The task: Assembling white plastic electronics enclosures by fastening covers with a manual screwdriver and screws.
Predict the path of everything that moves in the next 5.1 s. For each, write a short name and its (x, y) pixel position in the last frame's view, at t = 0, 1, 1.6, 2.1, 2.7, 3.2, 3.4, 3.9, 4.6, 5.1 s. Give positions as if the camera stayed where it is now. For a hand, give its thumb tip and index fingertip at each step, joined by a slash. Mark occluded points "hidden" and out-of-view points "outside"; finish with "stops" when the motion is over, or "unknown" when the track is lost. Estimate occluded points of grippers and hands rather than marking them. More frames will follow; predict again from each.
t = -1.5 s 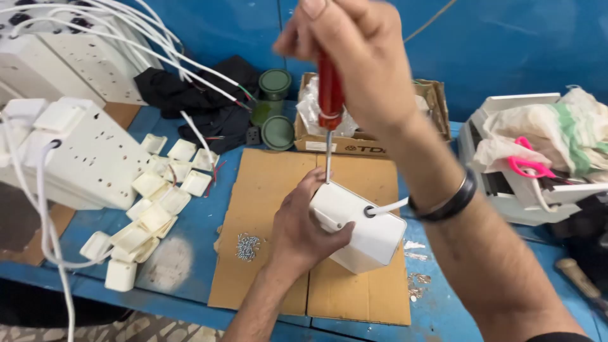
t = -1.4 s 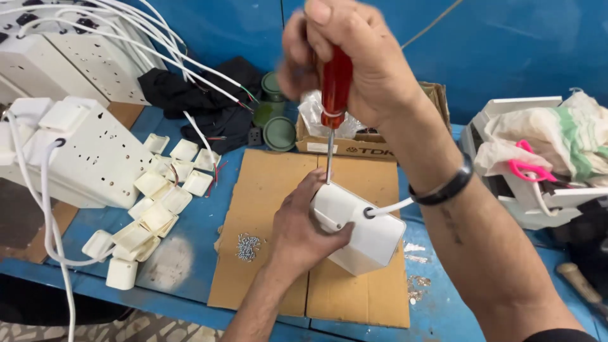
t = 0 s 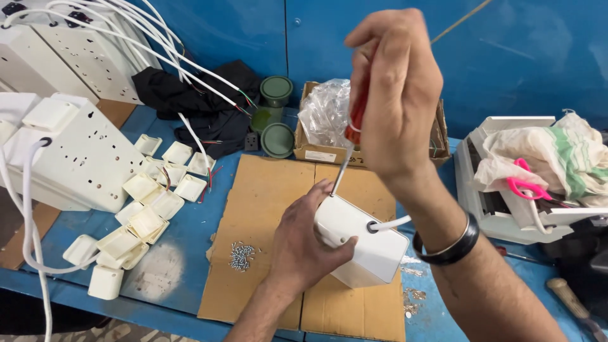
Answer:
red-handled screwdriver: (355, 123) (350, 136) (356, 127) (347, 137) (354, 129) (349, 135) (342, 115) (340, 119) (344, 120) (308, 136)
white enclosure with cable: (362, 242) (361, 241) (359, 239) (357, 237) (359, 236) (357, 238) (354, 237) (353, 236) (348, 239) (331, 235)
left hand: (352, 241)/(325, 185) (353, 241)/(330, 184) (351, 240)/(328, 185) (349, 238)/(321, 179) (349, 247)/(311, 175) (347, 245)/(315, 177) (345, 245)/(310, 176) (345, 244)/(310, 175) (340, 247)/(306, 178) (331, 251)/(296, 172)
right hand: (402, 37)/(366, 59) (377, 31)/(353, 85) (387, 19)/(362, 80) (356, 34)/(360, 103) (380, 26)/(357, 85) (339, 47)/(350, 92) (370, 36)/(350, 69) (373, 37)/(357, 60) (372, 29)/(365, 70) (343, 35)/(339, 88)

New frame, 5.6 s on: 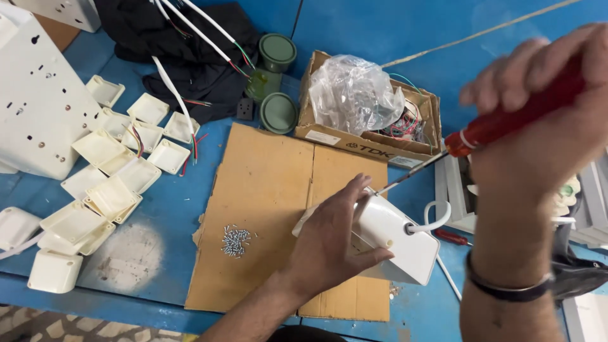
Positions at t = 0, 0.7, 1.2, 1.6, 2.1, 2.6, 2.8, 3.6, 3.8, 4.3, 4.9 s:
red-handled screwdriver: (475, 136) (466, 138) (468, 144) (469, 150) (472, 159) (481, 152) (505, 135) (504, 157) (503, 165) (503, 180) (601, 266)
white enclosure with cable: (389, 240) (390, 243) (406, 251) (408, 256) (398, 249) (393, 247) (393, 246) (396, 249) (396, 248) (403, 255) (412, 265)
left hand: (388, 258)/(360, 179) (391, 257)/(363, 180) (404, 265)/(369, 190) (404, 269)/(376, 203) (393, 261)/(365, 193) (386, 261)/(354, 184) (384, 262)/(351, 183) (386, 261)/(357, 181) (385, 261)/(356, 182) (396, 264)/(366, 185) (402, 263)/(375, 191)
right hand: (599, 64)/(540, 99) (560, 64)/(540, 102) unknown

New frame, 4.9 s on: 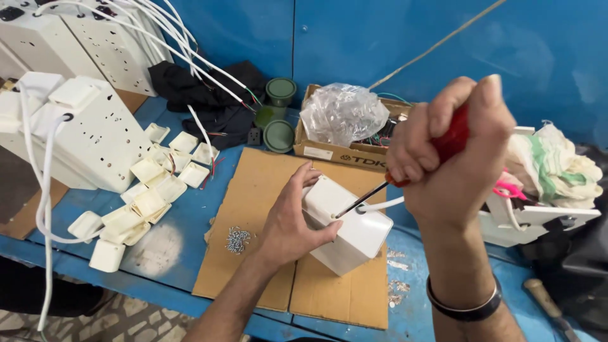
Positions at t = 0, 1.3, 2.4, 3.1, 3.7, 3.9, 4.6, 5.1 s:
red-handled screwdriver: (404, 171) (362, 157) (300, 130) (297, 139) (297, 128) (297, 131) (293, 141) (293, 133)
white enclosure with cable: (346, 225) (343, 231) (312, 210) (307, 205) stops
left hand: (339, 224)/(308, 161) (346, 210)/(353, 206) (319, 202)/(329, 197) (316, 202)/(326, 194) (315, 203)/(324, 196) (313, 204)/(323, 197) (312, 210)/(326, 203) (313, 206)/(322, 197)
right hand: (503, 79)/(442, 130) (388, 88)/(374, 141) (334, 52)/(323, 125) (329, 64)/(322, 113) (295, 86)/(319, 124) (306, 93)/(322, 123) (316, 93)/(335, 121) (324, 64)/(333, 110)

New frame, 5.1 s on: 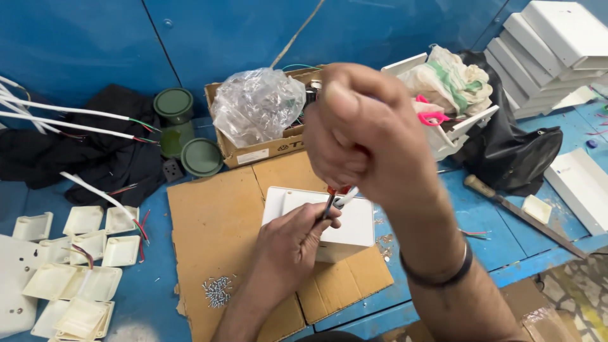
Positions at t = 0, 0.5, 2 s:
white enclosure with cable: (323, 223) (322, 223) (334, 231)
left hand: (330, 223)/(334, 210) (330, 224)/(336, 200) (296, 210)/(297, 187)
right hand: (363, 82)/(365, 130) (381, 86)/(359, 139) unknown

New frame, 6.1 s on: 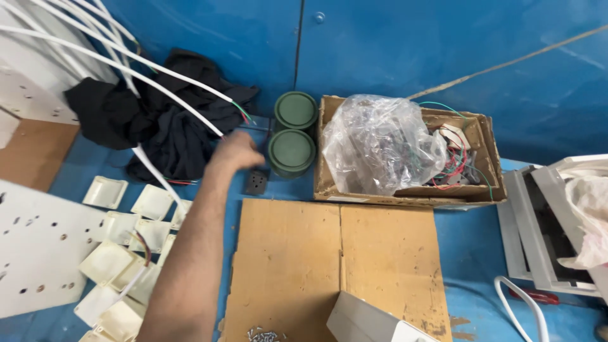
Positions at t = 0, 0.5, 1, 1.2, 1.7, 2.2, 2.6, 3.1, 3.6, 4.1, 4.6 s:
white enclosure with cable: (380, 326) (380, 326) (380, 326) (380, 326) (380, 326) (421, 327) (410, 323) (412, 328) stops
left hand: (261, 159)/(252, 149) (242, 167)/(228, 149) outside outside outside outside outside outside outside outside outside

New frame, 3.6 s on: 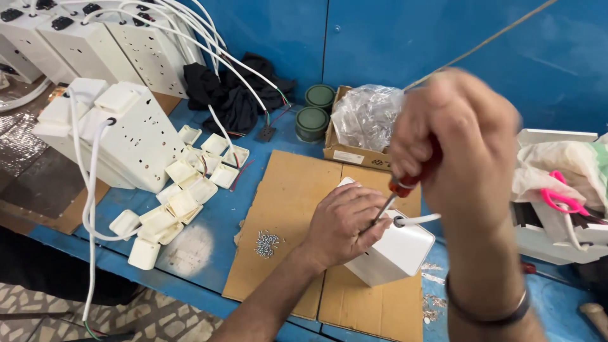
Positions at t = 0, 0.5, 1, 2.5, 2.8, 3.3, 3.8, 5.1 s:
red-handled screwdriver: (407, 181) (414, 187) (412, 185) (408, 128) (389, 119) (391, 106) (390, 86) (364, 109)
white enclosure with cable: (388, 240) (384, 238) (386, 242) (382, 241) (364, 240) (358, 242) (352, 251) (377, 250)
left hand: (389, 223)/(382, 215) (390, 220)/(382, 214) (390, 221)/(380, 218) (389, 226)/(360, 160) (382, 226)/(360, 164) (378, 221)/(359, 170) (371, 225)/(355, 185) (351, 179)/(353, 173)
right hand: (471, 75)/(448, 116) (496, 97)/(458, 138) (477, 90)/(445, 146) (438, 37)/(416, 90) (401, 28)/(394, 94) (405, 18)/(392, 57) (378, 38)/(372, 61) (399, 27)/(389, 88)

